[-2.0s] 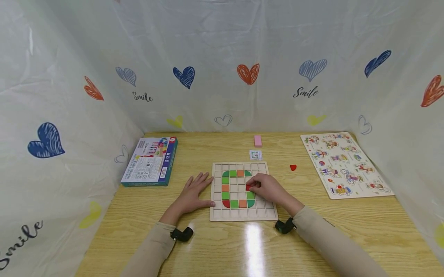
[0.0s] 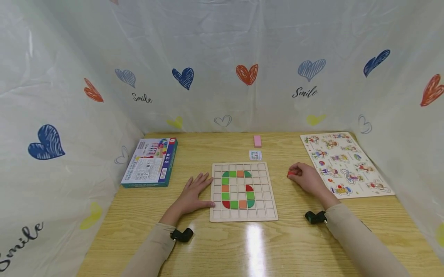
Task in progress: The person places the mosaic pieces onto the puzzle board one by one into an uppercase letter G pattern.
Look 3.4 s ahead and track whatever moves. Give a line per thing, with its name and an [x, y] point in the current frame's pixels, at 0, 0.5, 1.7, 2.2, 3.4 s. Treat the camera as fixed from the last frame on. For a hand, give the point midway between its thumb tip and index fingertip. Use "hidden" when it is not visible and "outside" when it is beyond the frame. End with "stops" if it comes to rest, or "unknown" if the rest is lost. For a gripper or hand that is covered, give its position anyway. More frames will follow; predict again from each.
red quarter-circle mosaic piece: [290, 174] [287, 174] [247, 185] [241, 187] [242, 189]
right hand: [289, 174] [287, 175] [245, 185] [239, 188] unknown

